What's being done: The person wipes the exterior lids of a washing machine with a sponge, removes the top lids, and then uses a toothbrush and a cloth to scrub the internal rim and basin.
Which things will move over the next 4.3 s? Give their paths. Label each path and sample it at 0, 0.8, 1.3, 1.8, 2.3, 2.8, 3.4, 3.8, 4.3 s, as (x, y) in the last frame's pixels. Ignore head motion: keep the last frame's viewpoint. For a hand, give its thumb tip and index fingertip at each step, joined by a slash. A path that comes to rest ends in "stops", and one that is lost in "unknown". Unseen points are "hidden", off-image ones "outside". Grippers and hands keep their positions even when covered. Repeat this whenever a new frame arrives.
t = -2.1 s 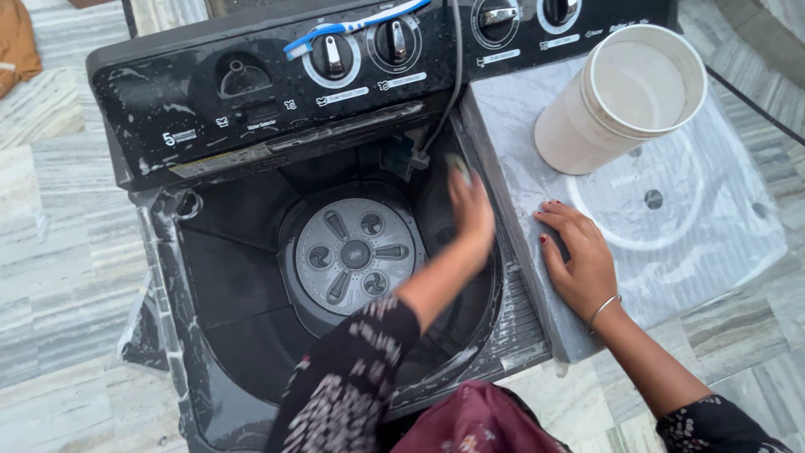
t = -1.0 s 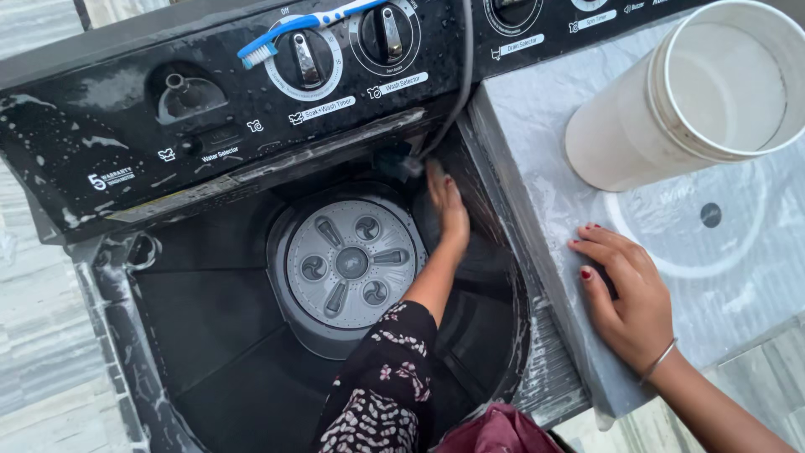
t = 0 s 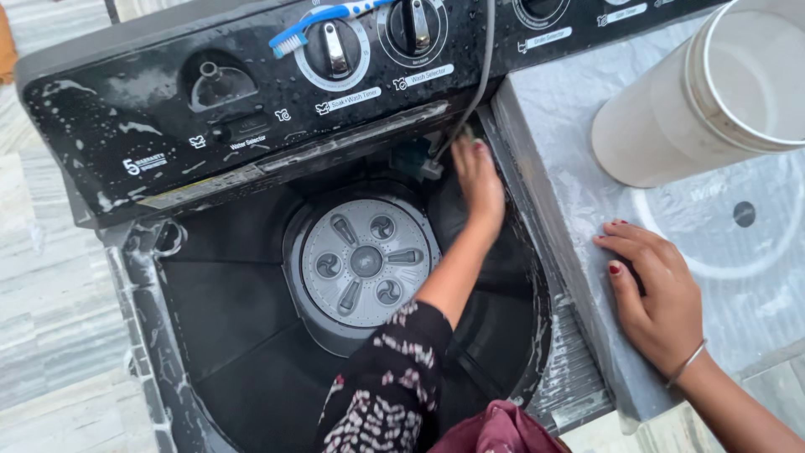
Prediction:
green scrub sponge: (465, 136) (466, 160) (453, 206) (483, 174) (500, 267) (480, 261) (510, 344) (406, 311) (455, 343)
left hand: (478, 146)/(466, 129) (486, 186)/(467, 162) (465, 203)/(459, 198) (500, 204)/(482, 179) (510, 261)/(501, 263) (484, 253)/(476, 249) (508, 360)/(515, 329) (415, 323)/(409, 300) (240, 435)/(231, 417)
right hand: (614, 263)/(602, 241) (618, 259)/(607, 237) (631, 255)/(619, 240) (626, 247)/(616, 231) (629, 248)/(616, 230) (638, 250)/(623, 228) (603, 272)/(601, 247) (417, 331)/(400, 283) (447, 325)/(437, 330)

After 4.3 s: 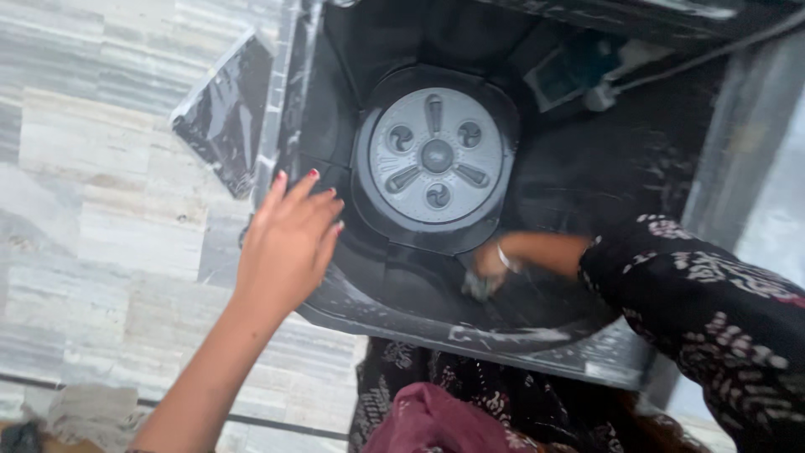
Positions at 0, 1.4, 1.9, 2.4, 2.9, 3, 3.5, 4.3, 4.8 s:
green scrub sponge: (478, 281) (414, 265) (359, 246) (392, 239) (360, 228) (385, 235) (376, 249) (311, 178) hidden
left hand: (342, 224)/(341, 203) (348, 227)/(346, 213) (321, 177)/(336, 154) (329, 77)/(336, 66) (326, 81)/(329, 73) (327, 80)/(330, 72) (332, 77)/(335, 73) (313, 44)/(325, 6) (304, 41)/outside
right hand: (483, 262)/(467, 261) (408, 257)/(401, 251) (359, 217)/(336, 226) (386, 231)/(395, 241) (358, 235)/(357, 221) (367, 239)/(371, 231) (386, 244)/(388, 262) (318, 162)/(310, 148) (287, 138)/(288, 105)

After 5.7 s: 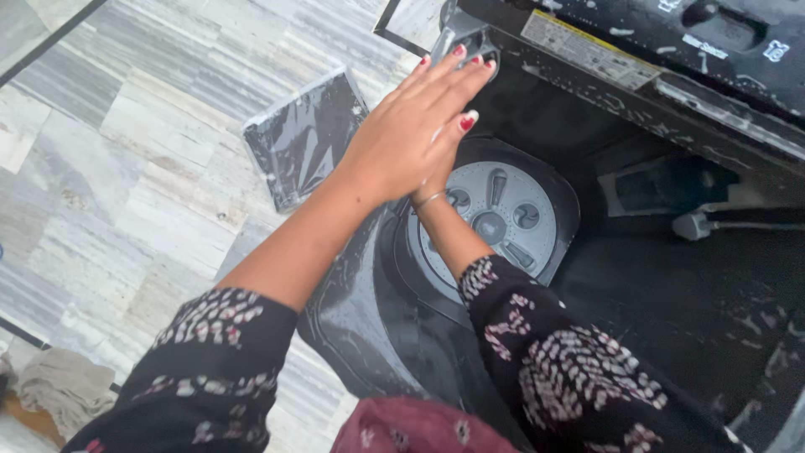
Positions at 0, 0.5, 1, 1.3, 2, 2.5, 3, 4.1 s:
green scrub sponge: hidden hidden hidden (401, 213) (399, 220) (403, 225) (397, 261) (427, 197)
left hand: (468, 120)/(487, 66) (481, 121)/(494, 60) (474, 120)/(486, 60) (474, 123)/(485, 66) (473, 121)/(481, 64) (472, 117)/(477, 67) (461, 117)/(478, 73) (438, 109)/(483, 52)
right hand: (433, 113)/(433, 93) (404, 140)/(411, 127) (417, 180)/(405, 164) (400, 216)/(398, 210) (398, 223)/(402, 202) (402, 229)/(403, 215) (391, 261)/(394, 250) (425, 187)/(424, 175)

